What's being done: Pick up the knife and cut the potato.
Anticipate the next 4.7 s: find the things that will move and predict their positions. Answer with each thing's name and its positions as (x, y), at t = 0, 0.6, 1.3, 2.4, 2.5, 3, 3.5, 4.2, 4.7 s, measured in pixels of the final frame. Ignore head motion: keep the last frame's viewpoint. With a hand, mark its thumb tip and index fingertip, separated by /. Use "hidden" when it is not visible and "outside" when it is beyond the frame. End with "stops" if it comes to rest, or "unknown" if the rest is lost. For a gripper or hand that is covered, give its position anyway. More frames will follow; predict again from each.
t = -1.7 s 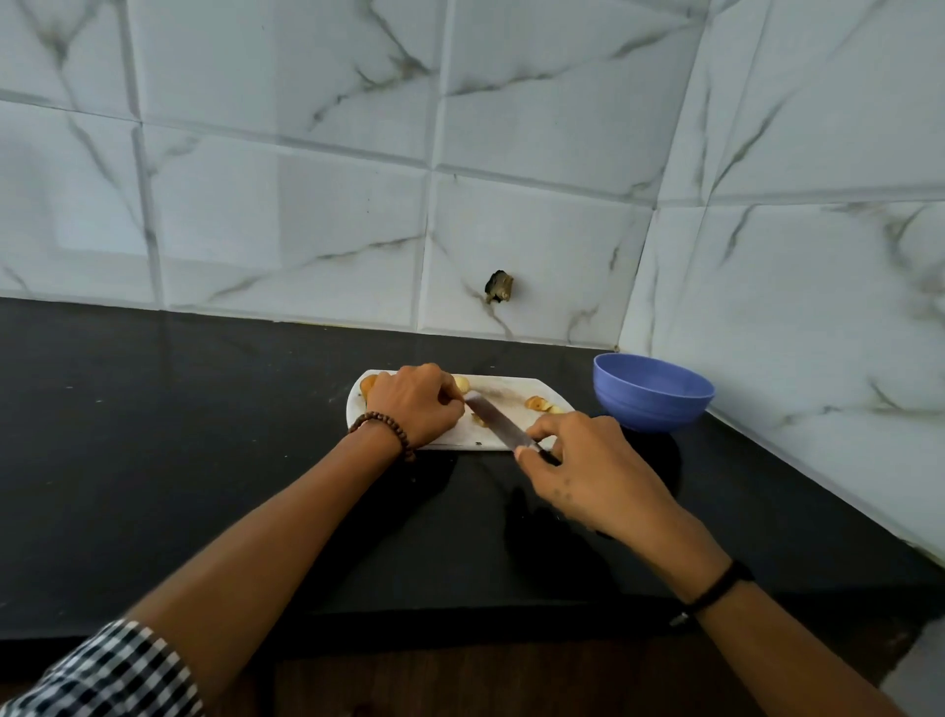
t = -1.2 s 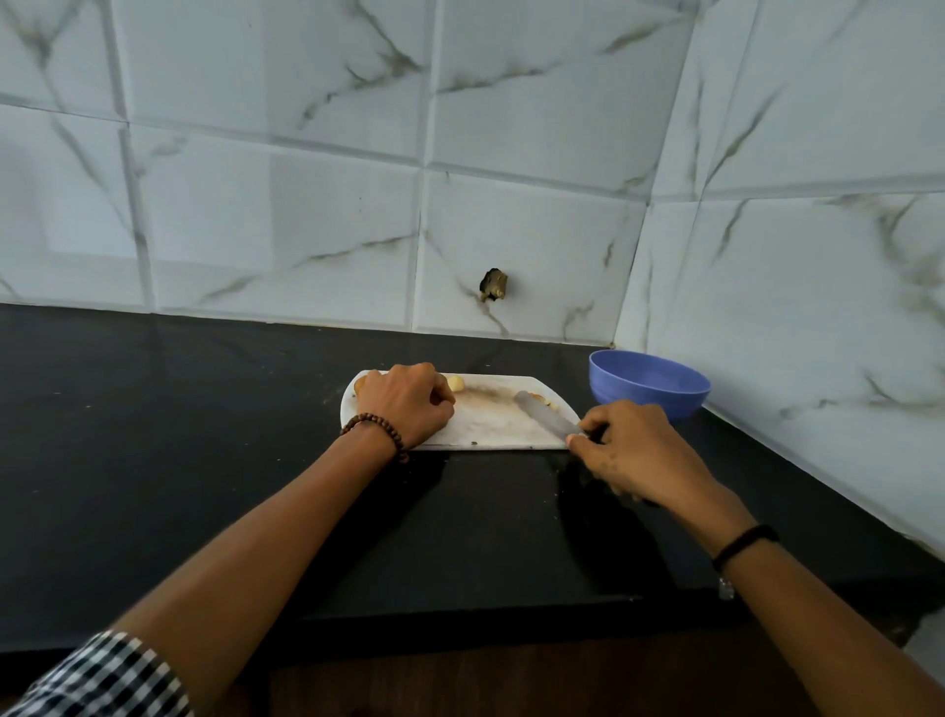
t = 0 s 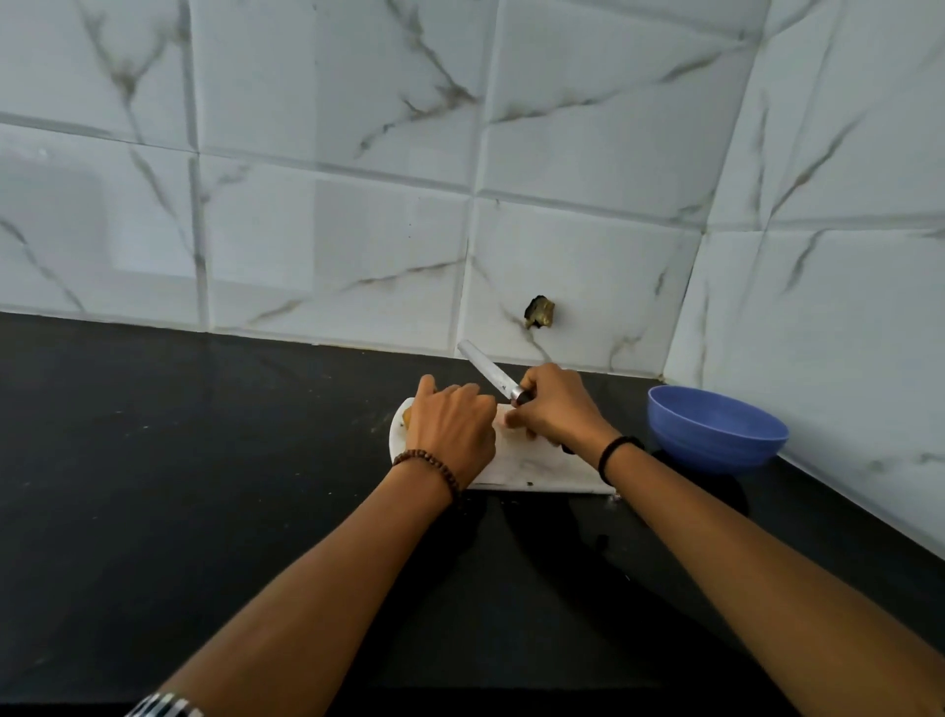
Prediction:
knife with black handle: (517, 395) (560, 420) (565, 429) (577, 467) (576, 464) (556, 469) (620, 506) (631, 469) (587, 475)
small potato half: (515, 434) (538, 461) (540, 464) (540, 460) stops
left hand: (483, 408)/(479, 416) (512, 419)/(514, 420) (522, 441)/(522, 446) (546, 458)/(531, 451) (544, 456)/(531, 450) (535, 455)/(529, 450) (540, 458)/(530, 450) (551, 457)/(544, 443) (543, 458)/(534, 443)
right hand: (509, 420)/(520, 410) (543, 442)/(550, 431) (541, 460)/(557, 436) (576, 466)/(570, 439) (572, 470)/(570, 453) (558, 482)/(559, 478) (613, 512)/(594, 481) (621, 465)/(613, 448) (583, 472)/(577, 441)

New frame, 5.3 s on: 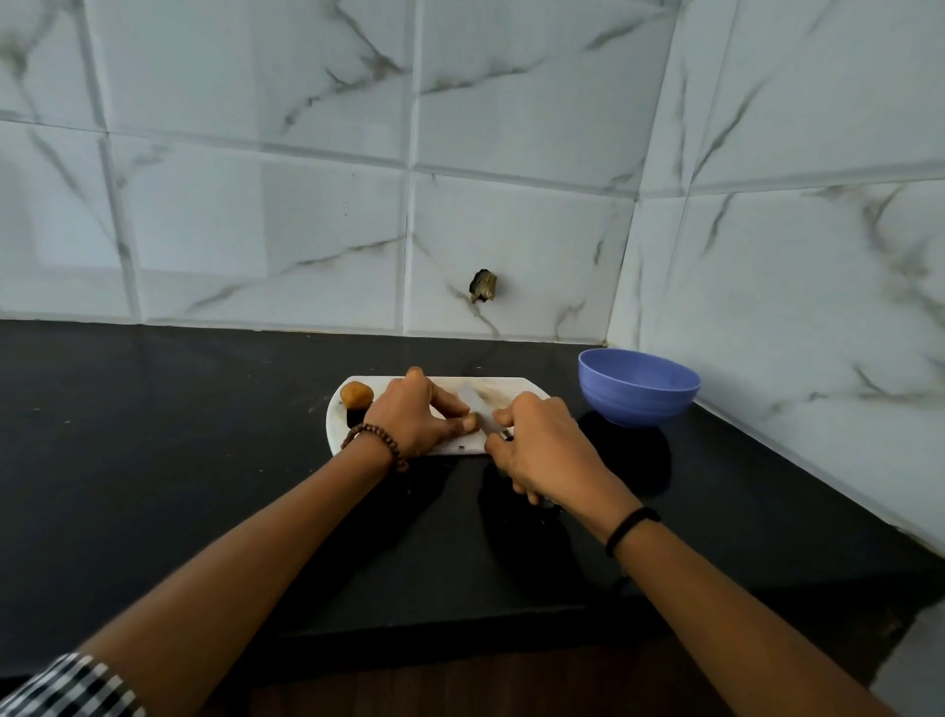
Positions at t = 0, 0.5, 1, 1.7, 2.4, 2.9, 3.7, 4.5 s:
knife with black handle: (498, 427) (533, 468) (527, 442) (521, 441) (524, 439) (523, 435) (531, 439) (518, 406)
left hand: (475, 419)/(465, 413) (472, 420)/(463, 411) (475, 426)/(455, 413) (469, 428)/(463, 416) (457, 422)/(459, 403) (468, 419)/(468, 405) (415, 376)/(418, 365) (423, 367)/(425, 350)
right hand: (496, 432)/(499, 434) (525, 473)/(520, 463) (517, 440)/(512, 403) (515, 439)/(513, 398) (511, 439)/(515, 404) (512, 436)/(515, 414) (526, 437)/(522, 424) (512, 408)/(514, 411)

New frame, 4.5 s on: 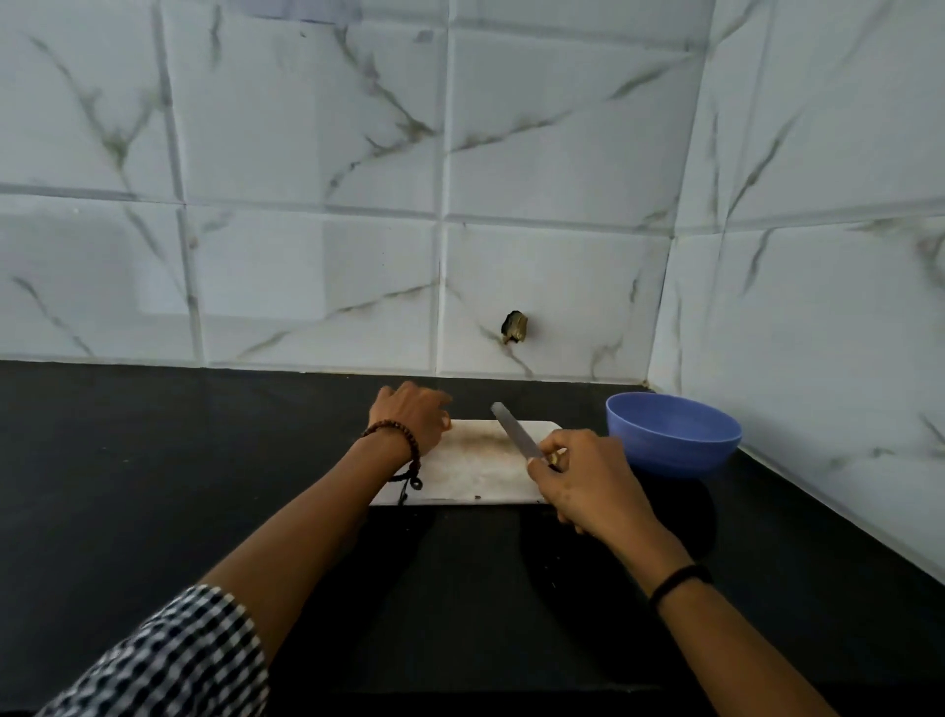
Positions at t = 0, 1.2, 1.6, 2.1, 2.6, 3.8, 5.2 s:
knife with black handle: (536, 455) (538, 455) (527, 464) (516, 472) (498, 455) (550, 444) (514, 448)
left hand: (446, 412)/(450, 394) (461, 456)/(473, 447) (487, 461)/(476, 450) (483, 461)/(484, 457) (481, 459)/(481, 452) (479, 464)/(465, 451) (484, 474)/(480, 459)
right hand: (529, 458)/(533, 460) (535, 452)/(535, 457) (520, 465)/(521, 456) (512, 471)/(506, 441) (491, 462)/(494, 468) (534, 460)/(553, 467) (505, 459)/(516, 466)

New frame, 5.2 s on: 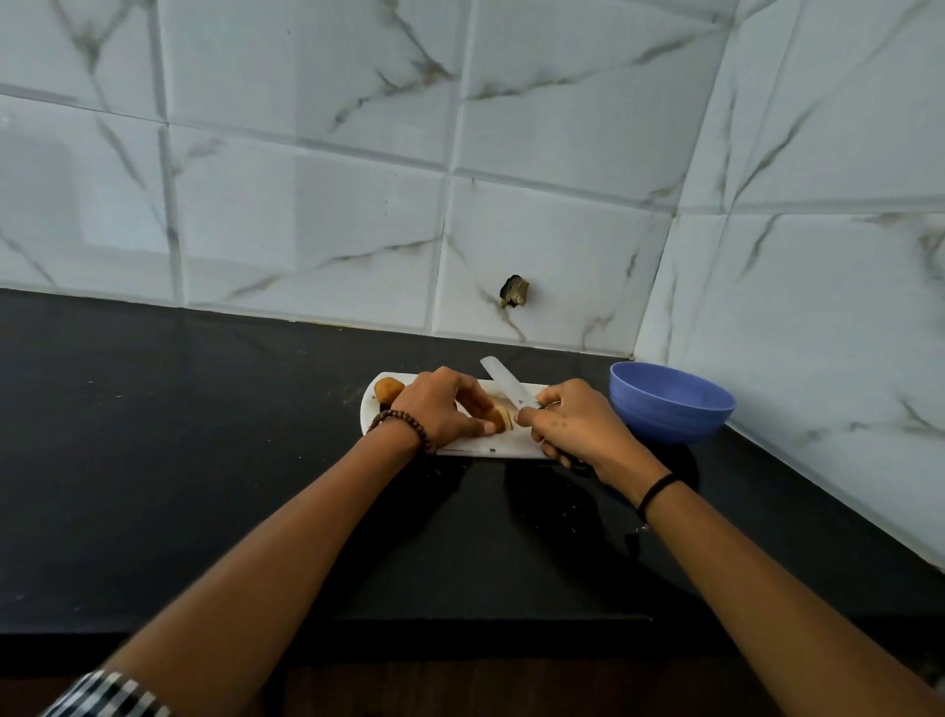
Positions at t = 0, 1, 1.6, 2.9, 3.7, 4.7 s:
knife with black handle: (529, 405) (509, 373) (531, 429) (533, 454) (543, 408) (552, 430)
left hand: (498, 429)/(493, 415) (492, 421)/(485, 406) (498, 420)/(495, 414) (501, 421)/(495, 419) (492, 418)/(485, 403) (515, 414)/(507, 412)
right hand: (519, 415)/(529, 423) (504, 375)/(511, 396) (530, 431)/(521, 405) (527, 460)/(536, 455) (532, 428)/(542, 428) (543, 429)/(537, 414)

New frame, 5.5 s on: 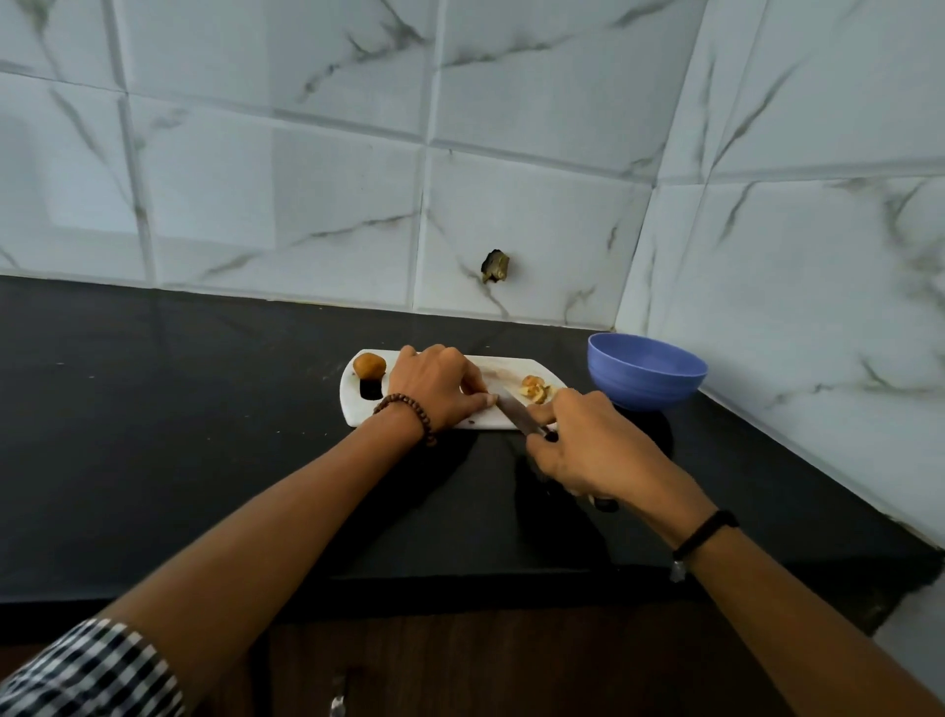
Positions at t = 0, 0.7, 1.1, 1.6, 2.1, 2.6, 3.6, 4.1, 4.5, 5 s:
knife with black handle: (534, 429) (526, 414) (515, 414) (549, 444) (519, 434) (574, 409) (523, 383) (525, 388) (517, 389) (512, 404)
small potato half: (490, 399) (485, 401) (483, 401) (481, 398) (461, 396) (440, 393) (475, 395) (475, 402) (483, 392) (483, 400)
left hand: (495, 385)/(483, 385) (488, 388)/(481, 385) (488, 387)/(481, 385) (485, 386)/(478, 387) (453, 365)/(461, 363) (445, 355)/(440, 362) (479, 399)/(478, 381) (473, 389)/(477, 389) (484, 392)/(481, 386) (486, 394)/(481, 391)
right hand: (526, 436)/(540, 430) (514, 420)/(514, 392) (508, 415)/(504, 403) (546, 462)/(542, 443) (513, 440)/(496, 406) (571, 418)/(559, 379) (518, 388)/(515, 355) (518, 392)/(519, 355) (514, 388)/(508, 361) (509, 401)/(502, 374)

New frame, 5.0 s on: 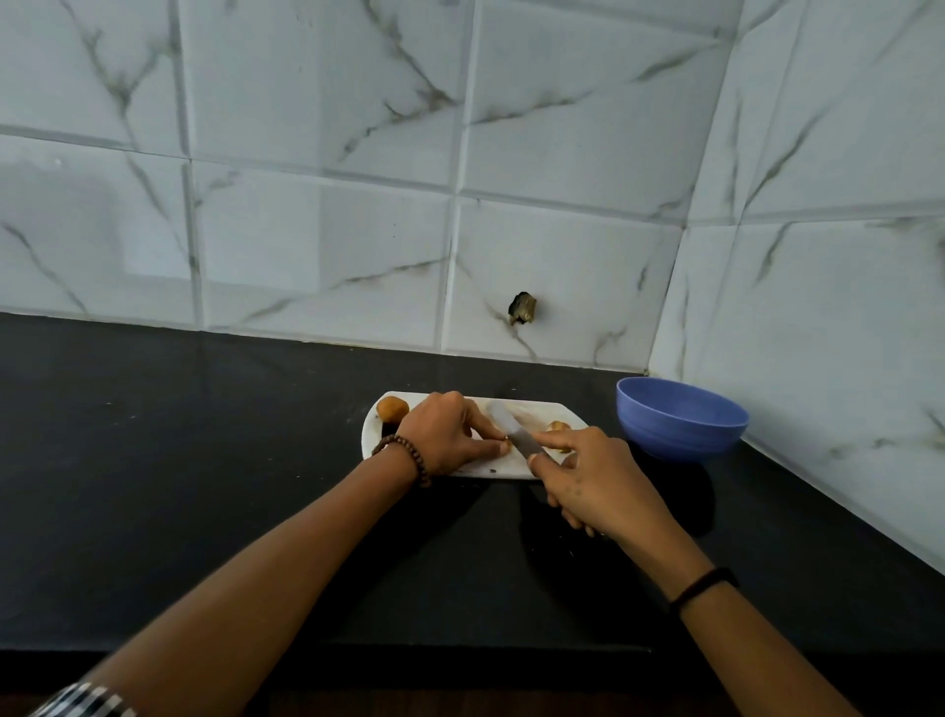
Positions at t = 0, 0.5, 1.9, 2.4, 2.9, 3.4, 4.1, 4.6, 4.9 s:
knife with black handle: (534, 452) (532, 445) (538, 446) (532, 453) (532, 452) (516, 441) (564, 454) (545, 461) (540, 465)
right hand: (531, 449)/(524, 420) (528, 446)/(529, 415) (535, 442)/(533, 416) (533, 451)/(528, 427) (524, 444)/(526, 465) (516, 442)/(517, 470) (553, 456)/(557, 442) (531, 473)/(542, 475) (526, 460)/(525, 481)

